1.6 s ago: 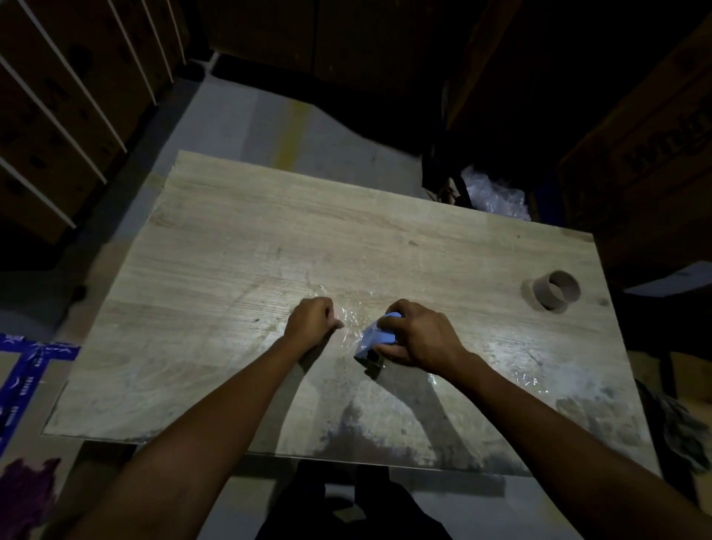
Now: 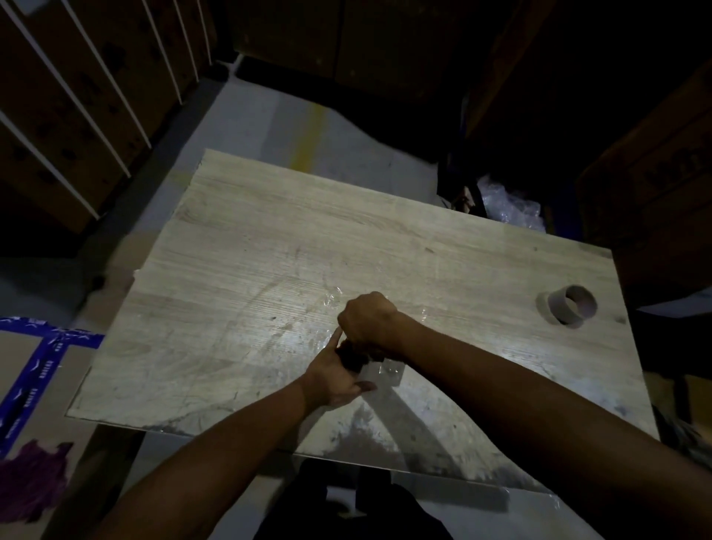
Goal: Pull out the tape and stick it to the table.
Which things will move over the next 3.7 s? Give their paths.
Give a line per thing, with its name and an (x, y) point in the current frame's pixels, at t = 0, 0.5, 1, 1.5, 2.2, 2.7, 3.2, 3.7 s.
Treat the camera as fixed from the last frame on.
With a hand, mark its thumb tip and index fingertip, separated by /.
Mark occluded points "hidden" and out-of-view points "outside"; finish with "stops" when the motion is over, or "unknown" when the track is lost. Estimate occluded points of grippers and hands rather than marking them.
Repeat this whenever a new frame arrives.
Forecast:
blue tape dispenser with clear tape roll: (360, 351) (348, 342) (401, 354) (440, 360) (453, 342) (446, 346) (443, 353) (443, 353)
right hand: (352, 331)/(358, 326) (326, 332)/(335, 323) (384, 344)/(391, 334) (414, 344)/(426, 341) (468, 321)/(467, 325) (464, 336)/(460, 331) (460, 344)/(451, 335) (461, 344)/(451, 336)

